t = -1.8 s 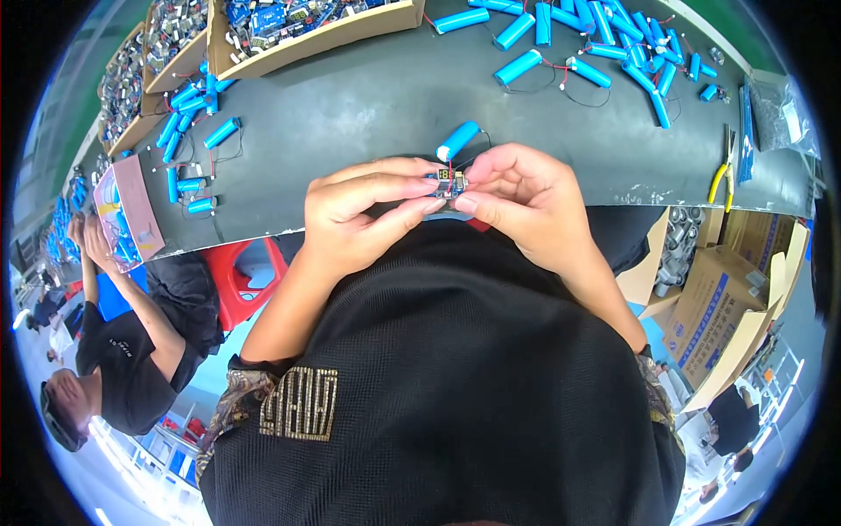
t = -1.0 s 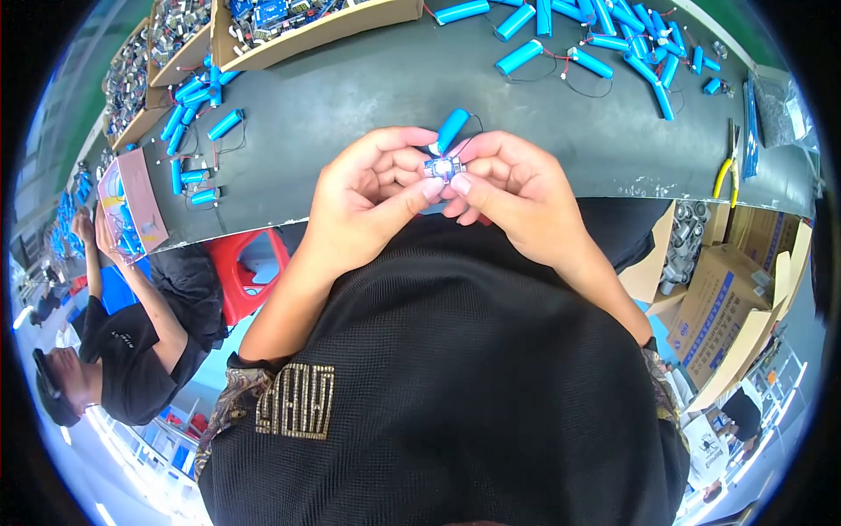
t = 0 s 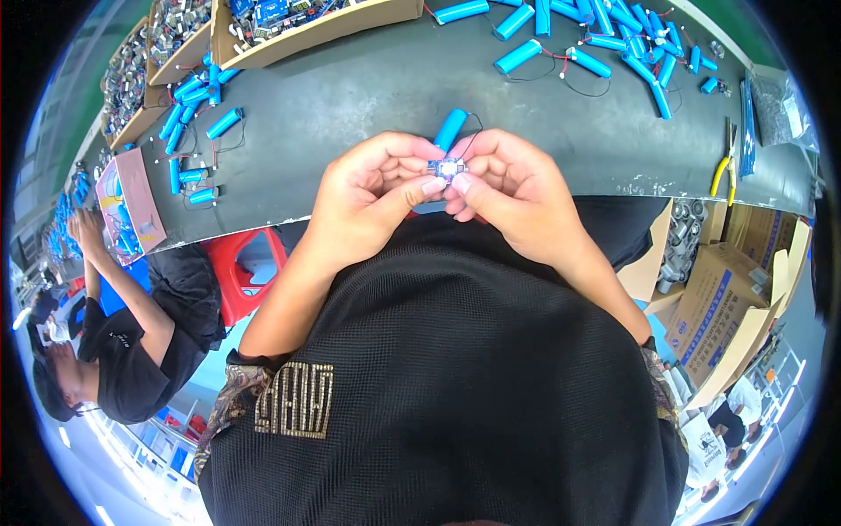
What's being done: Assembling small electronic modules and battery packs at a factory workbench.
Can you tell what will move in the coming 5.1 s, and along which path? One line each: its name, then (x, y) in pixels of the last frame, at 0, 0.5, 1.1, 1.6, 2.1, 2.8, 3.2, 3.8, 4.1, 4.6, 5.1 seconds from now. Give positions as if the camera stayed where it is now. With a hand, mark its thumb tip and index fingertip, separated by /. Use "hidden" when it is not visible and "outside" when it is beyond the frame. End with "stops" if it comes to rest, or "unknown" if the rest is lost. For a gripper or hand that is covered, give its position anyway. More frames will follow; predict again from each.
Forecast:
small circuit board with wired blue battery: (447, 166) (446, 161) (442, 170) (440, 162) (441, 165) (449, 171) (445, 173) (447, 177) (444, 175) (400, 170) (412, 134)
left hand: (432, 185)/(437, 151) (433, 180)/(434, 145) (425, 167)/(431, 154) (426, 173)/(431, 135) (429, 183)/(431, 136) (436, 194)/(437, 130) (436, 196)/(439, 136) (435, 197)/(442, 140) (435, 186)/(440, 133) (380, 173)/(394, 155) (380, 156)/(375, 114)
right hand: (460, 180)/(450, 161) (459, 180)/(450, 159) (463, 194)/(455, 170) (461, 184)/(455, 165) (461, 184)/(456, 159) (458, 193)/(464, 173) (458, 194)/(458, 169) (459, 196)/(460, 176) (457, 194)/(456, 171) (448, 148)/(439, 115) (457, 185)/(451, 121)

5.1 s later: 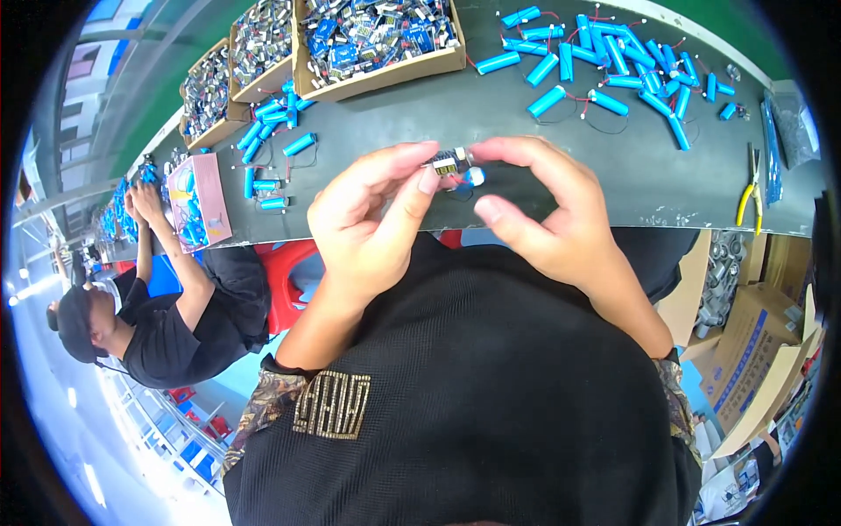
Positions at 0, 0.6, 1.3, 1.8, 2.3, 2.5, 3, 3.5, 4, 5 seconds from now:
small circuit board with wired blue battery: (453, 163) (446, 168) (474, 144) (468, 154) (468, 150) (458, 168) (448, 177) (462, 178) (470, 180) (472, 199)
left hand: (429, 179)/(425, 146) (418, 185)/(413, 150) (465, 132)/(472, 123) (450, 146)/(472, 125) (454, 148)/(466, 130) (430, 147)/(446, 124) (431, 180)/(444, 151) (458, 197)/(453, 165) (453, 194)/(453, 172) (456, 214)/(457, 194)
right hand: (489, 206)/(484, 154) (468, 187)/(464, 160) (583, 98)/(579, 98) (602, 70)/(601, 57) (625, 189)/(638, 168) (642, 263)/(662, 246) (453, 219)/(437, 208) (476, 185)/(472, 172) (482, 190)/(475, 175) (481, 208)/(479, 194)

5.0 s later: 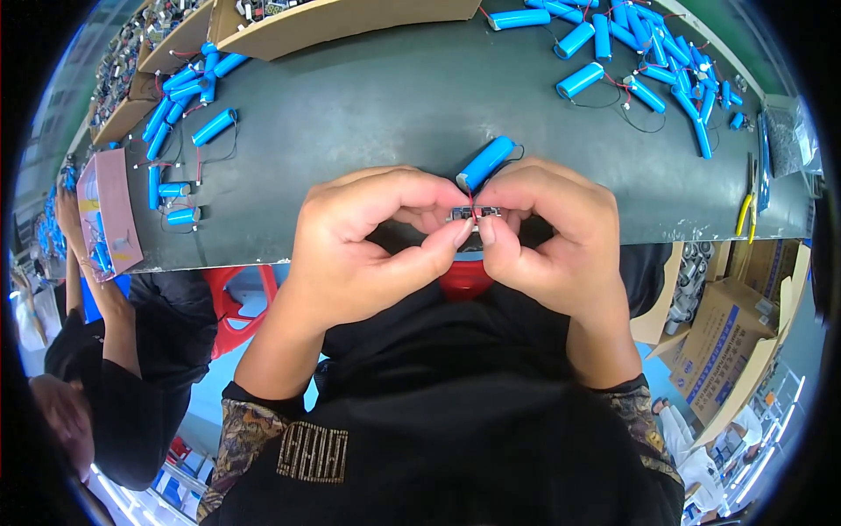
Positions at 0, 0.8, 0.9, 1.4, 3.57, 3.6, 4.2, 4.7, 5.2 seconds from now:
small circuit board with wired blue battery: (474, 210) (470, 222) (471, 223) (468, 221) (433, 207) (436, 210) (528, 171) (412, 141) (450, 160)
left hand: (447, 233)/(453, 202) (442, 241)/(452, 210) (444, 243)/(452, 212) (456, 241)/(458, 205) (436, 227)/(437, 179) (441, 229)/(444, 182) (513, 210)/(514, 178) (384, 153)/(396, 124) (418, 164)/(437, 133)
right hand: (487, 223)/(488, 203) (484, 232)/(483, 216) (486, 235)/(485, 218) (488, 236)/(486, 216) (457, 239)/(474, 184) (459, 238)/(475, 186) (568, 167)/(568, 176) (745, 206)/(759, 214) (752, 202)/(750, 200)

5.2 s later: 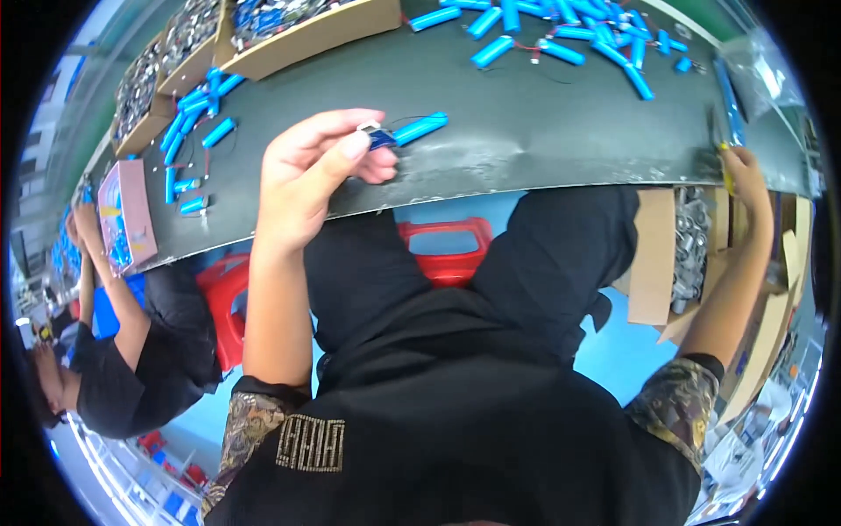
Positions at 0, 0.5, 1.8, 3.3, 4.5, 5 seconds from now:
small circuit board with wired blue battery: (380, 135) (366, 163) (389, 197) (378, 135) (331, 142) (345, 127)
yellow-handled pliers: (724, 150) (566, 234) (488, 172) (664, 138) (712, 121) (712, 121)
left hand: (353, 140)/(370, 119) (367, 189)/(362, 145) (386, 217)/(386, 178) (365, 142)/(379, 119) (343, 155)/(327, 115) (344, 151)/(340, 102)
right hand: (723, 146)/(723, 148) (624, 281)/(543, 221) (527, 189)/(496, 143) (667, 145)/(663, 113) (379, 109)/(364, 84) (382, 126)/(377, 111)

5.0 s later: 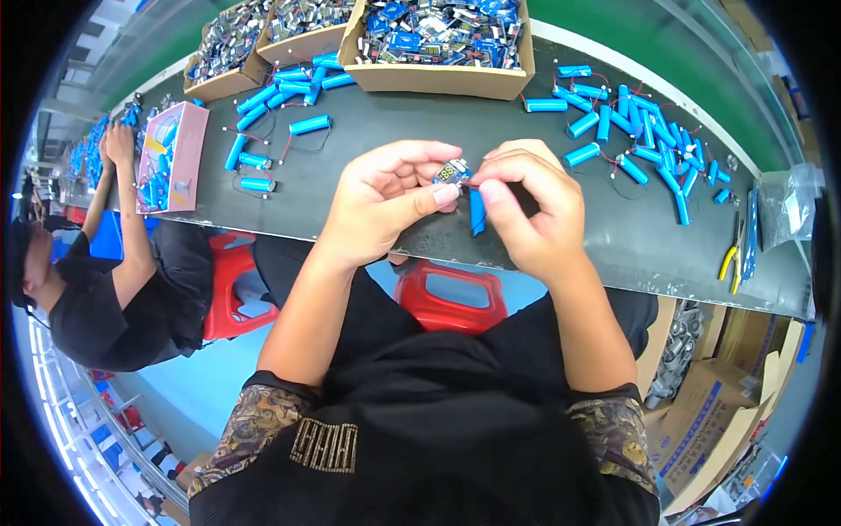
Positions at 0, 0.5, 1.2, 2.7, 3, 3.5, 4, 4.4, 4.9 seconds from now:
left hand: (448, 197)/(455, 148) (452, 198)/(463, 151) (441, 176)/(458, 156) (451, 192)/(464, 162) (452, 192)/(464, 163) (452, 193)/(466, 168) (444, 184)/(462, 161) (441, 184)/(462, 165) (447, 185)/(462, 158)
right hand: (487, 188)/(488, 174) (474, 192)/(479, 177) (480, 192)/(489, 168) (481, 190)/(479, 159) (480, 191)/(479, 159) (480, 194)/(479, 157) (487, 185)/(482, 158) (483, 191)/(482, 173) (494, 191)/(494, 140)

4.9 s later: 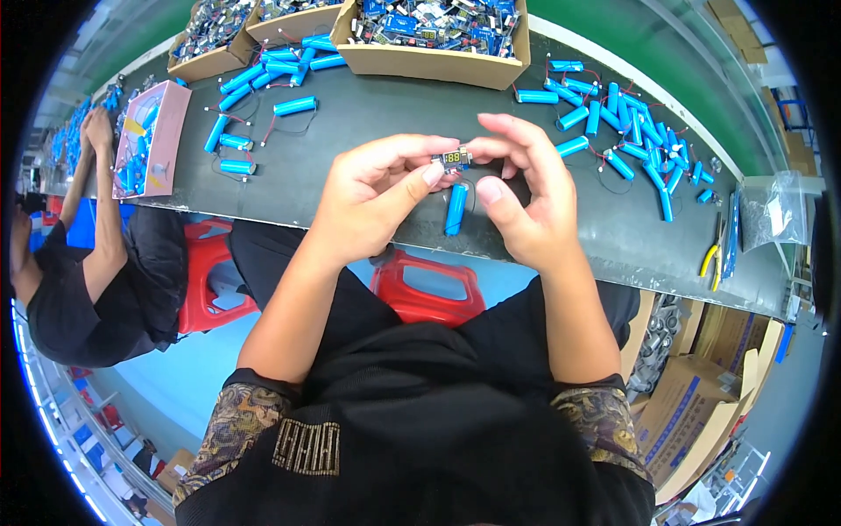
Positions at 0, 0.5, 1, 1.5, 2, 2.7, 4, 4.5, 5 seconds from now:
small circuit board with wired blue battery: (455, 160) (452, 167) (447, 172) (446, 180) (456, 170) (462, 158) (460, 159) (452, 174) (464, 176)
left hand: (437, 171)/(453, 144) (441, 183)/(455, 153) (442, 187)/(448, 158) (440, 194)/(448, 167) (445, 184)/(449, 151) (451, 176)/(455, 136) (446, 175)/(448, 160) (438, 188)/(440, 177) (441, 191)/(447, 179)
right hand: (484, 178)/(485, 127) (469, 185)/(463, 145) (468, 187)/(461, 155) (465, 186)/(462, 166) (466, 183)/(466, 164) (471, 174)/(471, 145) (469, 181)/(472, 160) (467, 190)/(472, 173) (473, 194)/(479, 176)

